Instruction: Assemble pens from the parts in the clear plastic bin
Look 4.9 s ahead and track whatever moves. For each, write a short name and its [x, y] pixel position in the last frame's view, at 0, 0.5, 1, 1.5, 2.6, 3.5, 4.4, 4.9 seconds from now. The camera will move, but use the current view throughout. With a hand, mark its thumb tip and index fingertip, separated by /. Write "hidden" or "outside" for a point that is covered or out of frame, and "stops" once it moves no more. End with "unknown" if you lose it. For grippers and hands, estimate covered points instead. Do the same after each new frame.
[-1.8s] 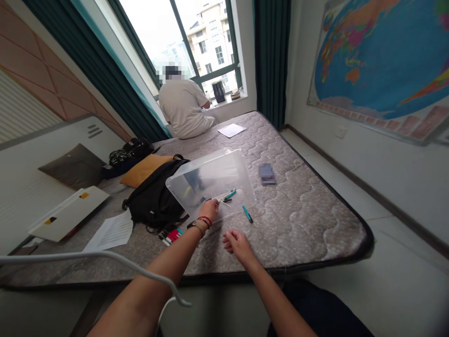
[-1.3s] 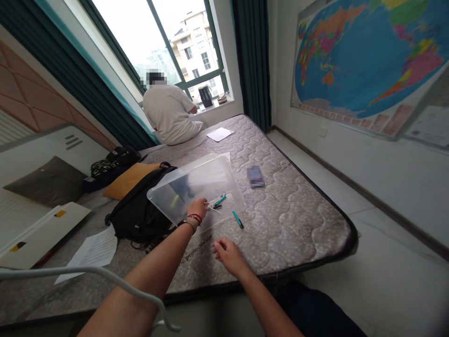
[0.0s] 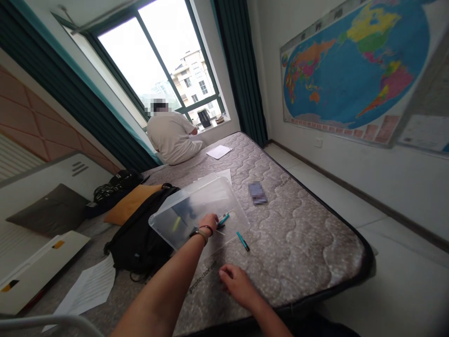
thin white ink refill: hidden hidden [226, 247] [231, 258] [227, 263] stops
left hand: [217, 225]/[218, 223] [216, 223]/[218, 219] [224, 246]/[229, 245] [228, 263]/[235, 258] [219, 230]/[219, 227] [215, 229]/[216, 229] [208, 231]/[209, 227] [210, 228]/[210, 230]
right hand: [221, 272]/[219, 278] [220, 271]/[219, 277] [226, 259]/[224, 255] [229, 257]/[226, 262] [226, 255]/[223, 264] stops

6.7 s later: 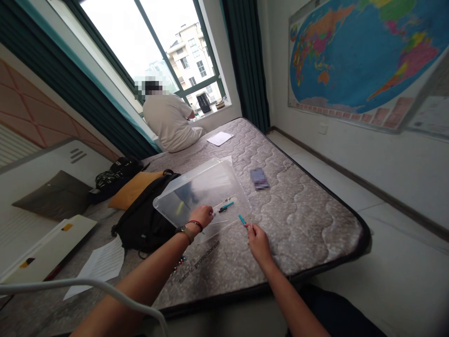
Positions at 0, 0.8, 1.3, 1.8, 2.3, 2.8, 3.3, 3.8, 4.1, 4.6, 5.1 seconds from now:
teal pen barrel with black end: [244, 223] [236, 240] [221, 255] [221, 254] [216, 258] [217, 259] [228, 231] [232, 225] [233, 224] [243, 216] [243, 218]
thin white ink refill: [251, 225] hidden hidden [235, 249] [231, 255] [230, 257] [241, 238] [245, 231] [246, 231] [249, 226] [249, 227]
left hand: [210, 216]/[212, 216] [211, 252]/[211, 251] [212, 253]/[212, 254] [212, 255]/[213, 255] [204, 255]/[206, 256] [207, 256]/[209, 256] [209, 217]/[211, 216] [219, 211]/[219, 211] stops
right hand: [248, 225]/[244, 228] [245, 244]/[243, 243] [228, 258]/[227, 257] [227, 255]/[227, 253] [220, 263]/[223, 260] [222, 265]/[223, 263] [228, 241]/[229, 238] [234, 234]/[234, 232] [234, 233]/[235, 231] [243, 222]/[238, 223] [240, 224]/[237, 225]

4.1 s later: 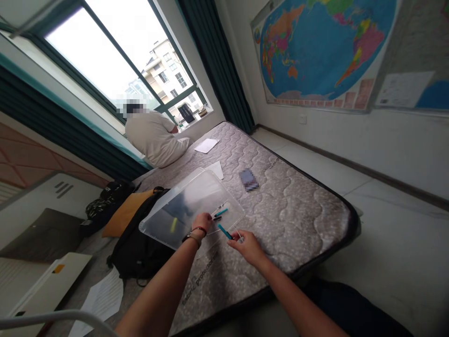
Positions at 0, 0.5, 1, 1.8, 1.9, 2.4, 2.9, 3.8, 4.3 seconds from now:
teal pen barrel with black end: [226, 232] [235, 222] [235, 224] [221, 243] [221, 244] [221, 245] [219, 247] [222, 264] [213, 264]
thin white ink refill: [240, 237] [242, 231] [242, 233] [228, 249] [228, 251] [230, 250] [227, 253] [227, 250] [220, 256]
left hand: [212, 222]/[211, 221] [211, 221]/[209, 220] [211, 224]/[212, 222] [210, 228]/[209, 227] [212, 231]/[210, 229] [216, 235]/[214, 231] [220, 250]/[222, 249] [223, 270]/[224, 260] [214, 269]/[217, 260]
right hand: [228, 242]/[229, 240] [234, 229]/[231, 230] [232, 231]/[230, 232] [224, 252]/[223, 256] [223, 253]/[222, 256] [224, 253]/[224, 257] [221, 261]/[220, 260] [223, 249]/[221, 257] [220, 249]/[218, 256]

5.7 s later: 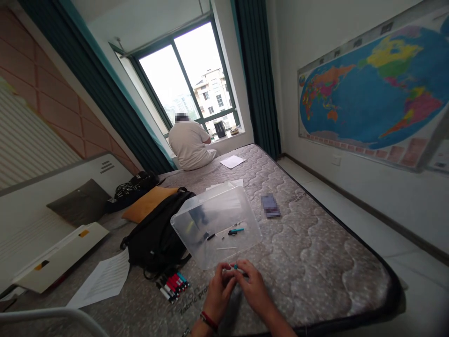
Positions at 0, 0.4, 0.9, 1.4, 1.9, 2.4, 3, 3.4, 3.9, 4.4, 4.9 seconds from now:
teal pen barrel with black end: [237, 269] [248, 265] [242, 275] [239, 276] [242, 278] [242, 279] [241, 272] [244, 273] [246, 272] [245, 273] [245, 276]
thin white ink refill: [236, 258] [246, 253] [240, 256] [239, 257] [242, 254] [240, 254] [240, 250] [241, 253] stops
left hand: [236, 277]/[234, 270] [231, 258]/[231, 259] [230, 228]/[231, 225] [219, 235]/[219, 238] [234, 226]/[234, 227] [236, 230]/[234, 231] [234, 229]/[234, 234] [240, 237]/[241, 237] [242, 238]/[243, 238] [242, 241]/[241, 242] [245, 249]/[243, 252]
right hand: [235, 269]/[231, 268] [244, 263]/[242, 259] [238, 267]/[235, 264] [236, 268]/[233, 270] [241, 265]/[239, 257] [241, 267]/[239, 263] [241, 262]/[238, 257] [242, 265]/[238, 259] [244, 264]/[240, 256] [243, 265]/[240, 257] [244, 265]/[244, 249]

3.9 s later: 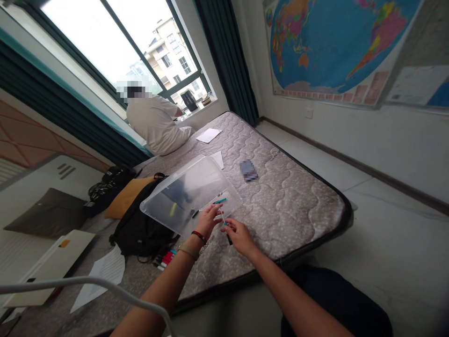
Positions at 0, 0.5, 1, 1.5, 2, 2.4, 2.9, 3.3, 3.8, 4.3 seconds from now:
teal pen barrel with black end: [228, 233] [228, 234] [228, 236] [227, 236] [230, 224] [230, 223] [230, 228] [227, 236] [227, 234] [232, 228]
thin white ink refill: [223, 217] [223, 217] [224, 219] [225, 217] [225, 215] [226, 214] [224, 217] [223, 219] [224, 218] [230, 210]
black pen grip section: hidden hidden hidden hidden hidden hidden hidden hidden [217, 200] [206, 204]
left hand: [220, 205]/[222, 206] [220, 209]/[221, 209] [224, 215]/[223, 218] [224, 216]/[223, 220] [208, 211]/[209, 213] [206, 210]/[205, 210] [209, 210]/[209, 211] [209, 210]/[208, 208] [216, 204]/[219, 202] [208, 206]/[210, 204]
right hand: [225, 227]/[221, 222] [225, 228]/[222, 222] [225, 228]/[225, 214] [225, 229]/[221, 220] [226, 224]/[225, 219] [228, 223]/[225, 219] [225, 226]/[222, 221] [224, 228]/[222, 222] [225, 225]/[223, 220] [228, 219]/[227, 214]

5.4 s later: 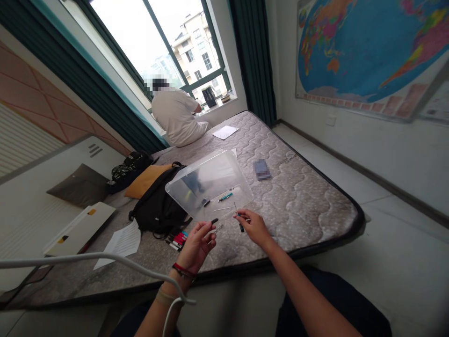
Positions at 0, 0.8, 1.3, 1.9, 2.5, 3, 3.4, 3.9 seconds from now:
teal pen barrel with black end: [241, 224] [230, 238] [231, 238] [229, 236] [228, 227] [230, 227] [232, 233] [230, 239]
thin white ink refill: [236, 208] [223, 225] [220, 224] [220, 225] [225, 224] hidden hidden hidden
black pen grip section: [214, 221] [208, 214] [211, 213] [212, 214] [221, 219] [224, 220] [224, 219] [220, 228]
left hand: [212, 224]/[207, 225] [211, 212]/[210, 214] [213, 211]/[213, 212] [214, 214]/[214, 214] [222, 221]/[222, 218] [226, 222]/[226, 219] [225, 221]/[226, 218] [224, 231]/[225, 229]
right hand: [237, 217]/[235, 214] [224, 230]/[223, 227] [224, 233]/[221, 231] [223, 232]/[221, 231] [227, 227]/[230, 227] [228, 227]/[230, 227] [227, 222]/[232, 222] [235, 215]/[226, 224]

